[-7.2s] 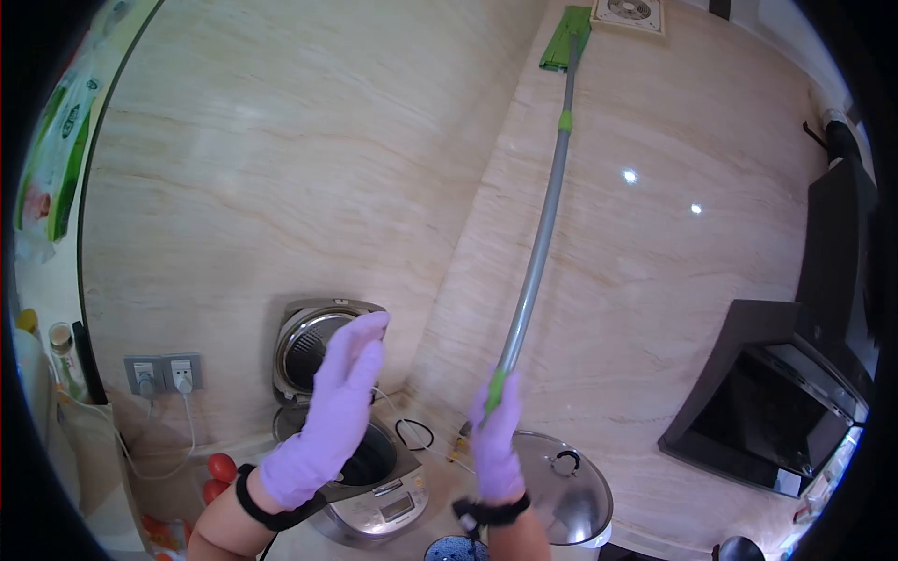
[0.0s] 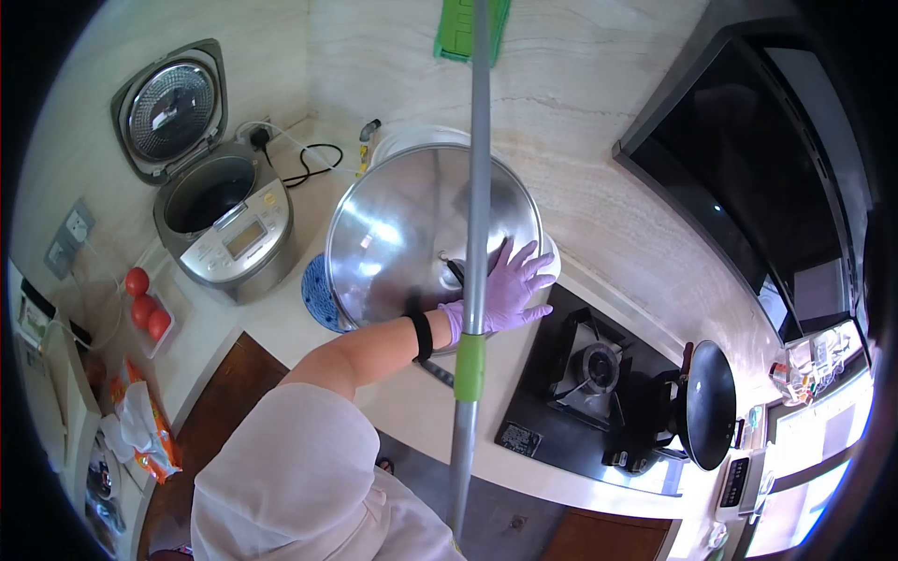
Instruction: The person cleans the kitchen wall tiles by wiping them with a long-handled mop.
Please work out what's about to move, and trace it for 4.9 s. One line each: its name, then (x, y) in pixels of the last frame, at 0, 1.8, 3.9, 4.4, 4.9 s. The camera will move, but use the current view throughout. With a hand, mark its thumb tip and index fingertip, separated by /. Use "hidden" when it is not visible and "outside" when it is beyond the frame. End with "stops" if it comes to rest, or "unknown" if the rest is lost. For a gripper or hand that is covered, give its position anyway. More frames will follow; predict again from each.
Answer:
long-handled green flat mop: (470, 367) (454, 319) hidden (408, 282) (444, 291)
large steel lid with black handle: (434, 250) (408, 259) hidden (452, 200) (452, 200)
left hand: (548, 302)/(551, 272) (423, 323)/(432, 322) unknown
right hand: (534, 552)/(533, 558) (543, 538)/(550, 537) unknown

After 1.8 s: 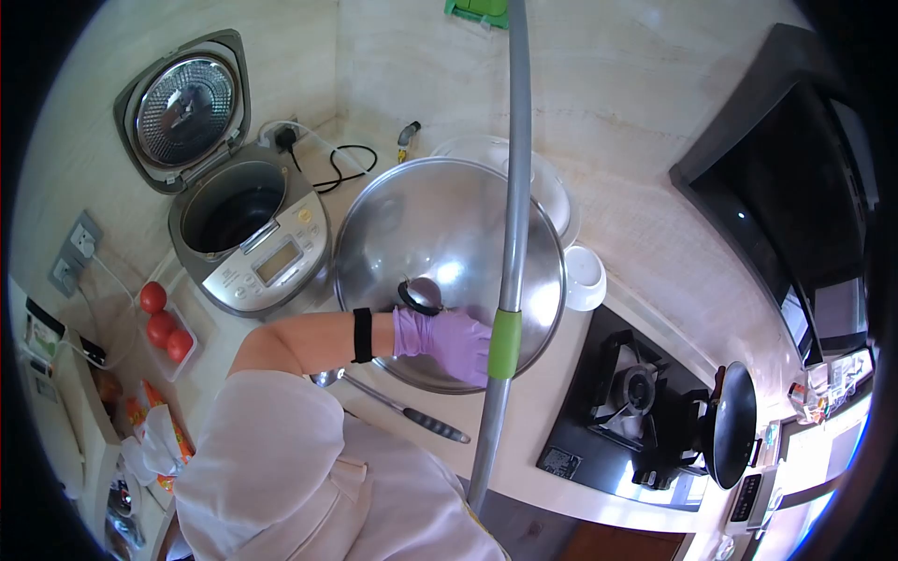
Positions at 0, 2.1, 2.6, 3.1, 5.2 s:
long-handled green flat mop: (504, 345) hidden (483, 332) (511, 331) hidden
large steel lid with black handle: (449, 273) hidden (505, 221) stops

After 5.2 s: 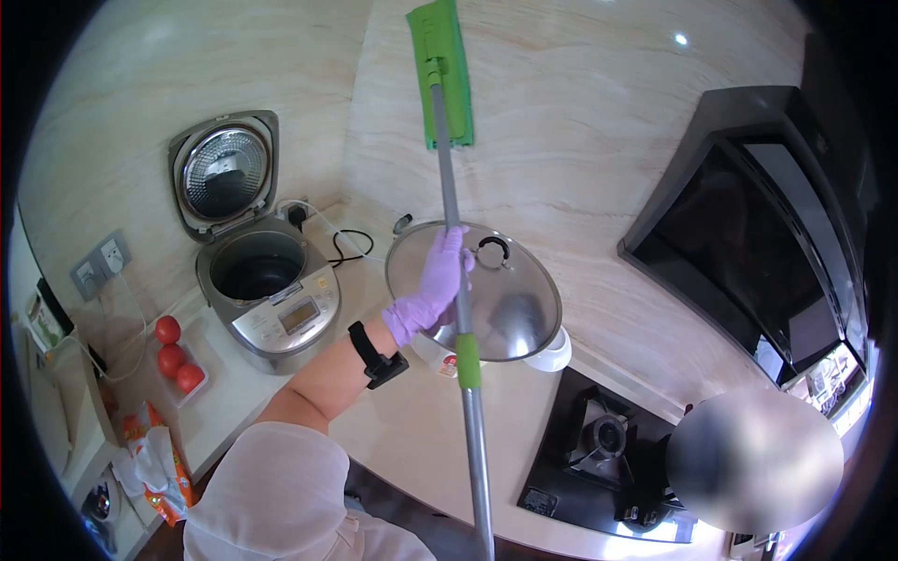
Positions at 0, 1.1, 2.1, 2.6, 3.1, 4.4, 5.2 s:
long-handled green flat mop: hidden hidden (516, 0) outside hidden (116, 162) hidden

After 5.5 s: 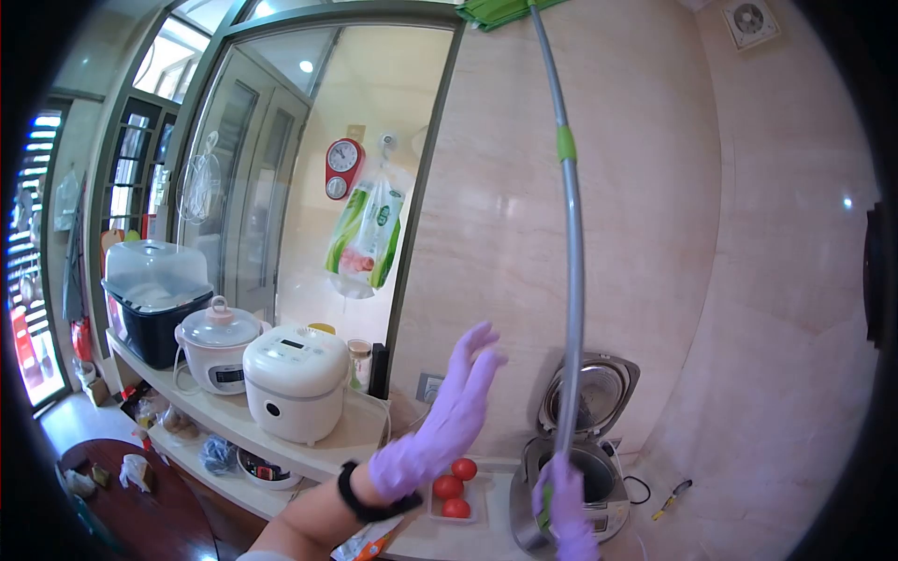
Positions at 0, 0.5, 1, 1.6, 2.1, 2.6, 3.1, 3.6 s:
long-handled green flat mop: (565, 144) (561, 20) (625, 93) (643, 94) (669, 87) (706, 112) (717, 145) (667, 221)
left hand: (491, 353)/(490, 324) (375, 398)/(378, 366) (397, 423)/(404, 402) (326, 431)/(336, 416) (322, 443)/(334, 434) (316, 449)/(327, 443) (383, 447)/(393, 440) (592, 376)/(578, 360)
right hand: (561, 453)/(543, 477) (633, 206)/(628, 241) (675, 324)/(665, 352) (681, 318)/(672, 347) (715, 274)/(712, 308) (747, 281)/(744, 315) (726, 301)/(720, 332) (573, 452)/(555, 477)

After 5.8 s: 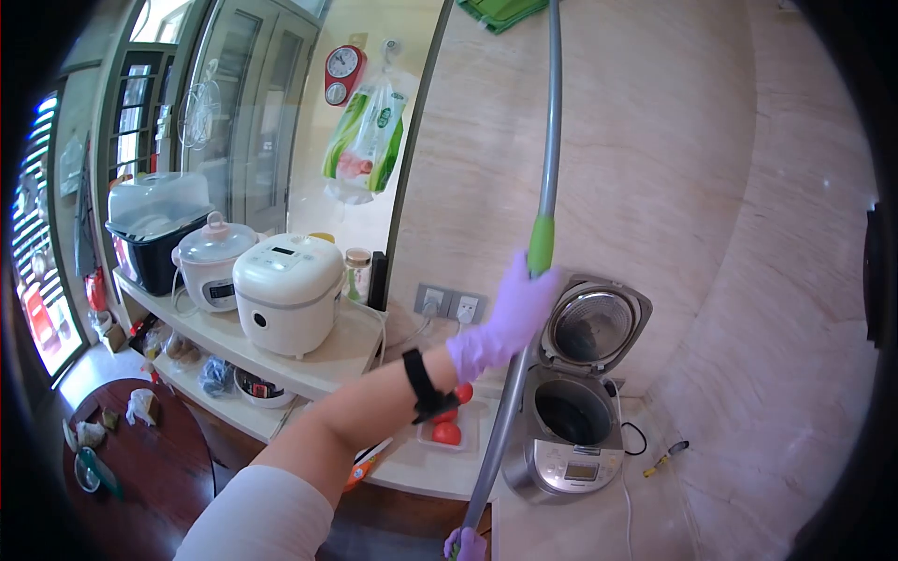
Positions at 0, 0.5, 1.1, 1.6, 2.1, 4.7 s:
long-handled green flat mop: (540, 244) (592, 298) (644, 358) (734, 316) (741, 344) hidden

